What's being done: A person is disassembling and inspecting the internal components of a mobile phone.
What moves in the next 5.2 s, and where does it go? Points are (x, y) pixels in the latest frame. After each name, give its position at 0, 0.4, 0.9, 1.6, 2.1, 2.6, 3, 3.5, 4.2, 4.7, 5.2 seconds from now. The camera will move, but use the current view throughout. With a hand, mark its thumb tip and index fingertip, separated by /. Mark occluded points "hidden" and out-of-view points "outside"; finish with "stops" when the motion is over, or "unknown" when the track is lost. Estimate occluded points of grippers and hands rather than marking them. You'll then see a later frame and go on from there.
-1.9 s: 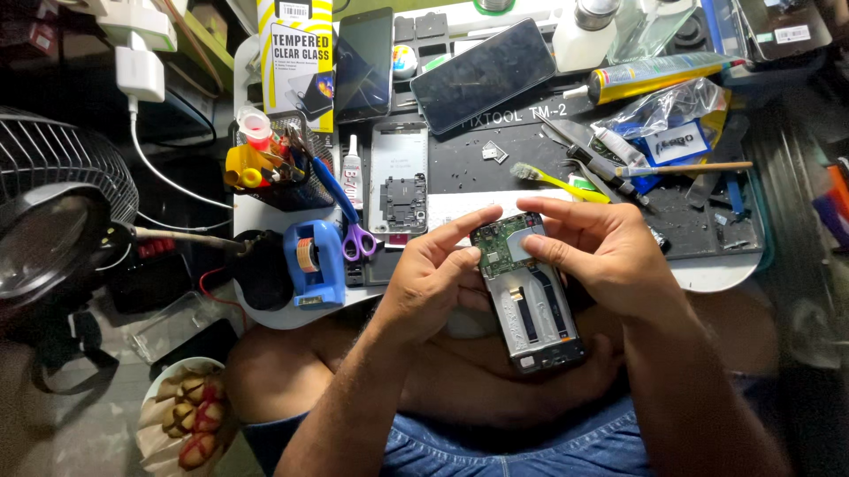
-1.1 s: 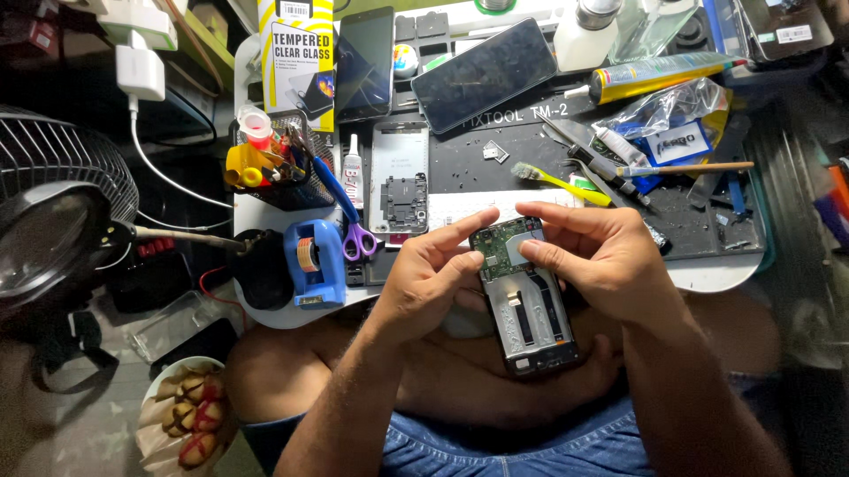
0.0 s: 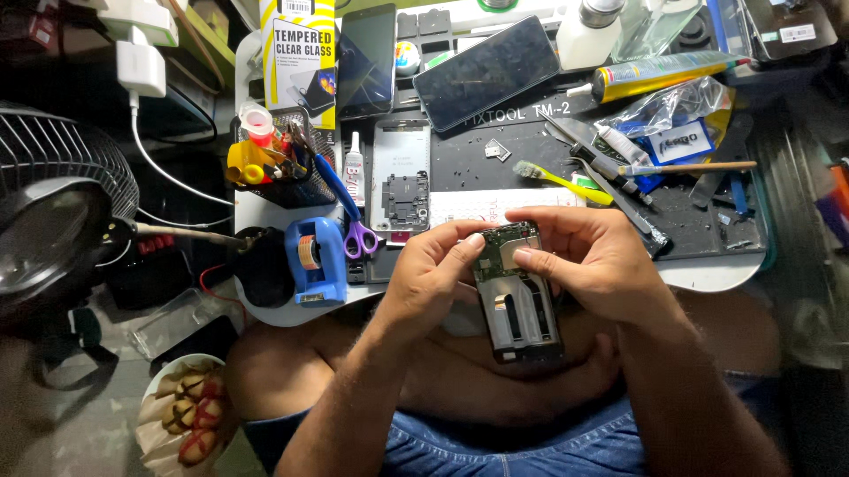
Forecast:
opened phone with green circuit board: (517, 294) (516, 290) (511, 297) (510, 315) (521, 317) (499, 308) (487, 317) (481, 326) (482, 325) (485, 320) (487, 296)
left hand: (475, 239)/(493, 226) (481, 241)/(496, 230) (512, 264)/(516, 237) (519, 278)/(520, 249) (523, 276)/(526, 246) (500, 254)/(495, 221) (509, 273)/(505, 233) (510, 272)/(511, 235) (508, 276)/(507, 238) (510, 275)/(505, 243) (486, 246)/(477, 222)
right hand: (521, 257)/(512, 217) (520, 267)/(507, 225) (509, 246)/(508, 217) (514, 258)/(506, 254) (534, 231)/(522, 223) (518, 261)/(513, 223) (532, 251)/(522, 246) (524, 261)/(519, 255) (522, 267)/(518, 260) (523, 263)/(521, 255) (526, 239)/(513, 221)

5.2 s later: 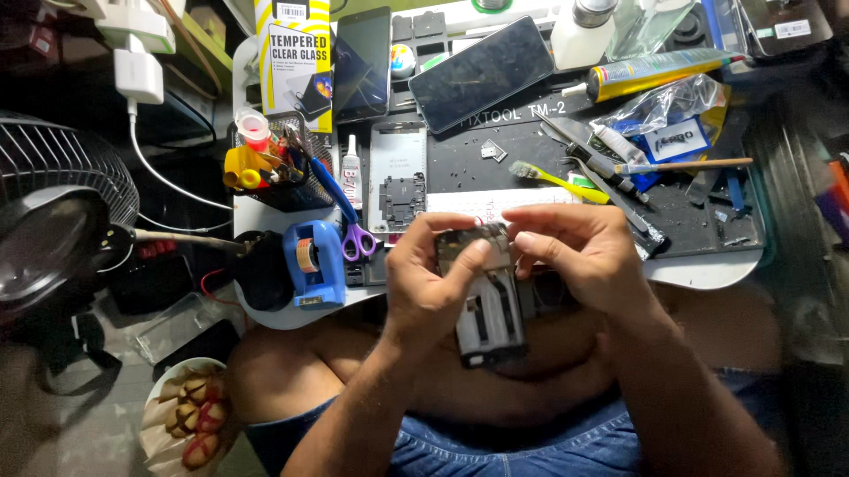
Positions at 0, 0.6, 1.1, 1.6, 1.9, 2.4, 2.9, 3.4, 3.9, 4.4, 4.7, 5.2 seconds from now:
opened phone with green circuit board: (483, 295) (489, 288) (487, 282) (483, 282) (479, 285) (471, 280) (479, 286) (477, 286) (476, 285) (477, 288) (484, 294) (488, 304)
left hand: (481, 246)/(472, 222) (485, 244)/(482, 219) (478, 241)/(478, 218) (500, 259)/(484, 230) (497, 262)/(472, 230) (484, 258)/(460, 223) (496, 270)/(481, 234) (501, 269)/(488, 241) (496, 268)/(481, 247) (500, 267)/(486, 246) (490, 271)/(480, 238) (477, 270)/(479, 224)
right hand: (522, 238)/(509, 220) (520, 266)/(503, 231) (505, 279)/(503, 230) (512, 275)/(500, 240) (516, 275)/(497, 245) (513, 296)/(494, 262) (514, 271)/(502, 253) (514, 272)/(506, 256) (505, 275)/(500, 260) (503, 274)/(501, 265) (516, 263)/(507, 254) (517, 261)/(509, 260)

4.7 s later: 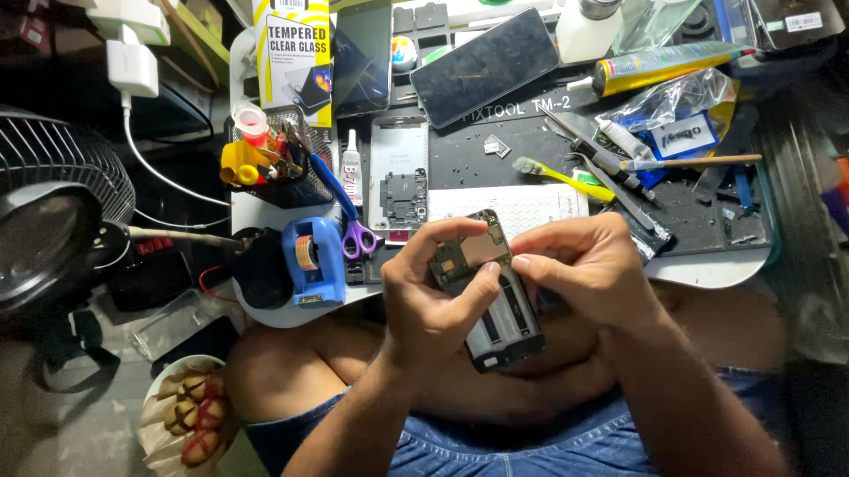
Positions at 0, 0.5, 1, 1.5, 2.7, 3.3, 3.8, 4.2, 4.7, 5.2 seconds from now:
opened phone with green circuit board: (487, 293) (492, 303) (495, 308) (497, 308) (495, 308) (494, 309) stops
left hand: (494, 270)/(484, 236) (480, 269)/(483, 222) (476, 269)/(482, 221) (464, 262)/(480, 217) (476, 268)/(484, 215) (478, 270)/(485, 221) (482, 267)/(483, 219) (490, 265)/(482, 215) (490, 267)/(483, 219) (484, 265)/(479, 217)
right hand: (520, 261)/(511, 252) (521, 259)/(512, 258) (515, 266)/(515, 266) (512, 253)/(514, 268) (518, 258)/(514, 265) (514, 267)/(512, 268) (513, 269)/(512, 272) (512, 265)/(511, 268) (515, 269)/(514, 270) (510, 268)/(506, 264)

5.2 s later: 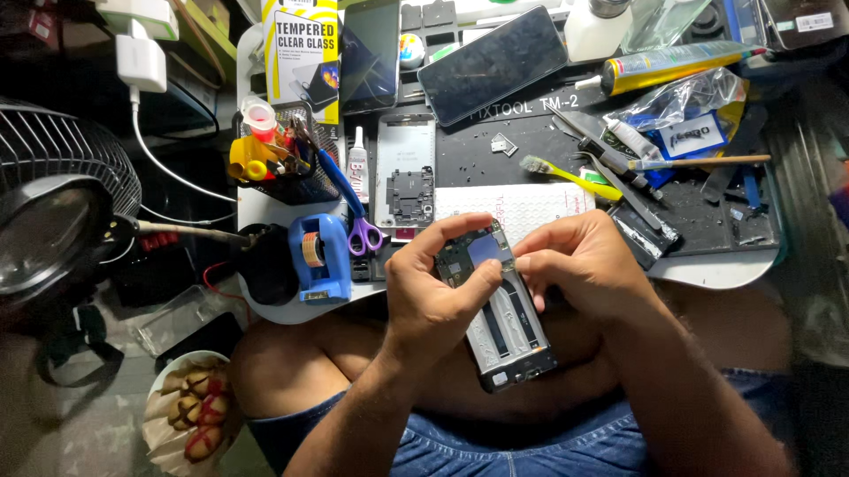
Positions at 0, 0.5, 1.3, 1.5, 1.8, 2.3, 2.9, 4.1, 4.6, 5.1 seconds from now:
opened phone with green circuit board: (495, 306) (490, 298) (488, 293) (490, 294) (493, 293) (503, 270) (501, 275) (506, 272) (520, 273) (519, 273)
left hand: (492, 262)/(488, 214) (487, 254)/(480, 207) (498, 264)/(484, 214) (488, 260)/(484, 212) (466, 255)/(487, 209) (474, 244)/(478, 187) (496, 255)/(487, 204) (467, 266)/(484, 184) (485, 272)/(500, 200) (496, 265)/(500, 199)
right hand: (517, 266)/(513, 262) (525, 288)/(508, 255) (513, 271)/(504, 258) (513, 250)/(504, 258) (528, 231)/(505, 240) (515, 254)/(504, 226) (513, 248)/(508, 240) (495, 275)/(498, 199) (499, 260)/(499, 209) (498, 260)/(501, 215)

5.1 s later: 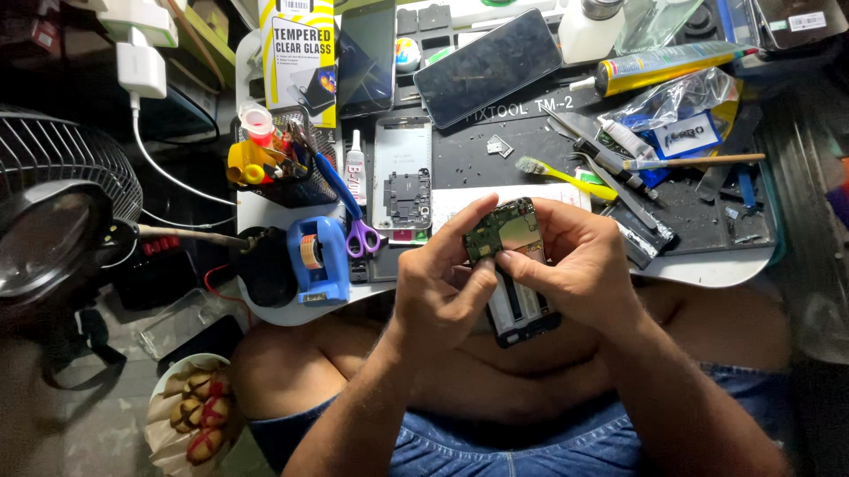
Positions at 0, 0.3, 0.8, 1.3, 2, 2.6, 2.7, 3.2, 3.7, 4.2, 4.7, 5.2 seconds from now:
opened phone with green circuit board: (512, 272) (512, 270) (513, 278) (512, 273) (514, 273) (517, 275) (516, 276) (516, 276) (517, 282) (518, 279) (488, 230) (490, 256)
left hand: (490, 264)/(492, 199) (486, 263)/(488, 198) (481, 266)/(491, 194) (478, 262)/(483, 186) (489, 265)/(492, 196) (491, 267)/(494, 203) (494, 267)/(497, 199) (492, 268)/(496, 201) (492, 275)/(495, 207) (495, 272)/(495, 207) (443, 225)/(429, 176) (465, 239)/(477, 219)
right hand: (491, 259)/(495, 215) (491, 255)/(492, 216) (505, 256)/(496, 209) (496, 291)/(496, 182) (502, 269)/(499, 191) (505, 266)/(504, 196) (505, 269)/(503, 199) (504, 269)/(496, 213) (508, 266)/(502, 203) (506, 271)/(506, 200) (490, 301)/(515, 180) (523, 302)/(521, 183)

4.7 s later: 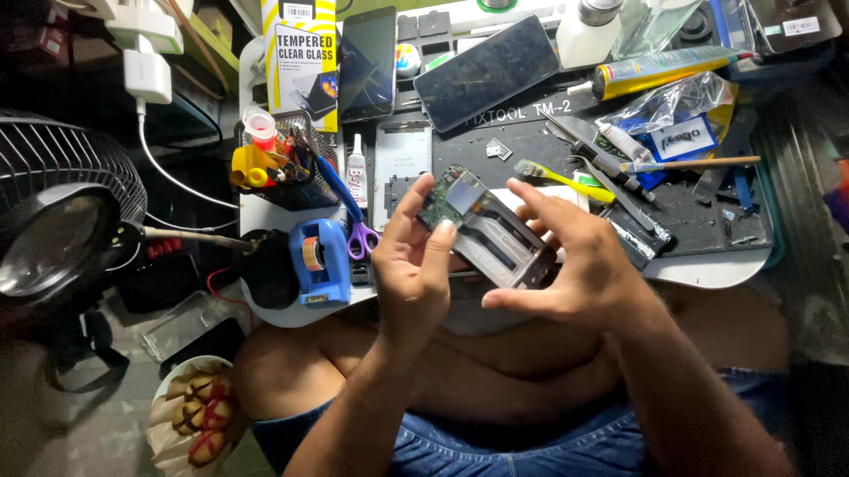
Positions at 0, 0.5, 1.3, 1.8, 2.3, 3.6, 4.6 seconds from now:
opened phone with green circuit board: (488, 232) (491, 258) (438, 206) (437, 223) (435, 219) (464, 191) (483, 207)
left hand: (444, 227)/(430, 180) (465, 241)/(477, 221) (434, 228)/(418, 189) (455, 246)/(432, 193) (443, 233)/(413, 184) (461, 207)/(436, 150) (502, 223)/(460, 141)
right hand: (490, 302)/(514, 183) (523, 303)/(520, 186) (562, 204)/(556, 196) (514, 292)/(519, 278) (529, 288)/(524, 275) (559, 153)/(550, 141) (484, 259)/(485, 203)

